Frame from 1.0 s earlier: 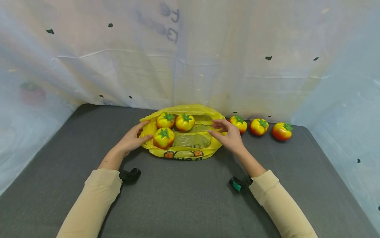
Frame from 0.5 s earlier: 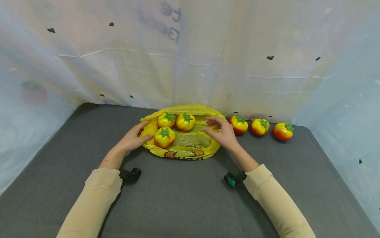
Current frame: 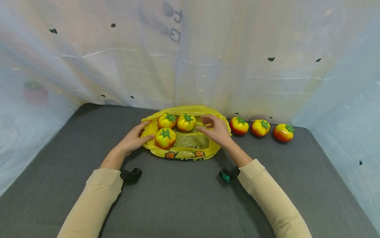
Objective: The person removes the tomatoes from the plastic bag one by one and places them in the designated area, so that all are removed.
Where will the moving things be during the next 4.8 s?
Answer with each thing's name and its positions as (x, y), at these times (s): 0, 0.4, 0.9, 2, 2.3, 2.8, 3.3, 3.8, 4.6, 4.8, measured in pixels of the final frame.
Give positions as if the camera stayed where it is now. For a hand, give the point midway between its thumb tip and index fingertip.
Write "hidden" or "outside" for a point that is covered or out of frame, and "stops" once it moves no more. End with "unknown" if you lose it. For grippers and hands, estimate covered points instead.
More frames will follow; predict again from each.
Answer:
yellow-red tomato: (186, 123) (186, 123) (186, 122) (185, 124) (186, 124) (192, 126) (198, 128) (208, 126) (224, 124) (228, 125)
right hand: (196, 122) (191, 121) (187, 121) (183, 122) (184, 122) (190, 124) (196, 126) (207, 125) (223, 122) (227, 123)

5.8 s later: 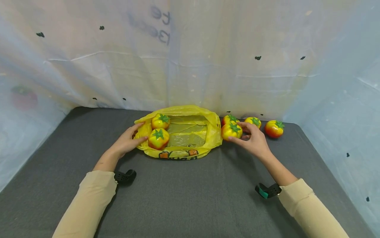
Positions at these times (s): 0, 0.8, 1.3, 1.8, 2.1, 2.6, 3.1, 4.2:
yellow-red tomato: (232, 132) (231, 139) stops
right hand: (231, 130) (231, 138) (233, 139) (236, 134) (237, 130) (228, 127) (215, 127) (194, 129)

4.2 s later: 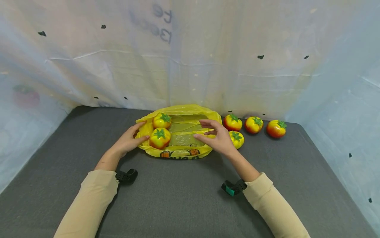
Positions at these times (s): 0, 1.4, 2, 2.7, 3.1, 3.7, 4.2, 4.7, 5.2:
yellow-red tomato: (160, 138) (160, 138) (160, 137) (160, 138) (161, 137) (170, 135) (179, 134) (185, 134) (190, 134)
right hand: (196, 129) (172, 133) (162, 135) (158, 136) (160, 135) (169, 133) (177, 132) (184, 133) (190, 133)

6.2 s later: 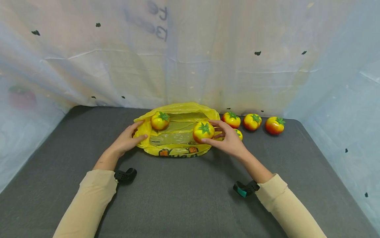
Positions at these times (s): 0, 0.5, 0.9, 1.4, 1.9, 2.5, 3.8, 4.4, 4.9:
yellow-red tomato: (204, 132) (213, 131) (222, 128) (232, 128) (242, 129) (250, 130) (256, 137) stops
right hand: (203, 131) (214, 129) (223, 126) (233, 127) (242, 127) (250, 128) (257, 135) stops

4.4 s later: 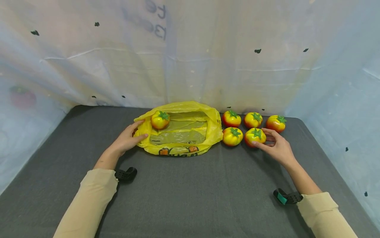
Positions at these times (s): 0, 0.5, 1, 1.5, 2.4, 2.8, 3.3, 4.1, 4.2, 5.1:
right hand: (256, 136) (256, 135) (257, 135) (258, 131) (245, 124) (234, 123) (223, 125) (207, 125) (206, 125) (189, 124)

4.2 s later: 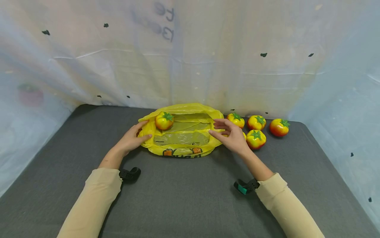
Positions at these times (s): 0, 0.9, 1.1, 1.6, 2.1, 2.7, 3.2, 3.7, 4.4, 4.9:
right hand: (210, 126) (194, 125) (191, 125) (184, 123) (178, 122) (171, 121) (166, 119) (162, 118) stops

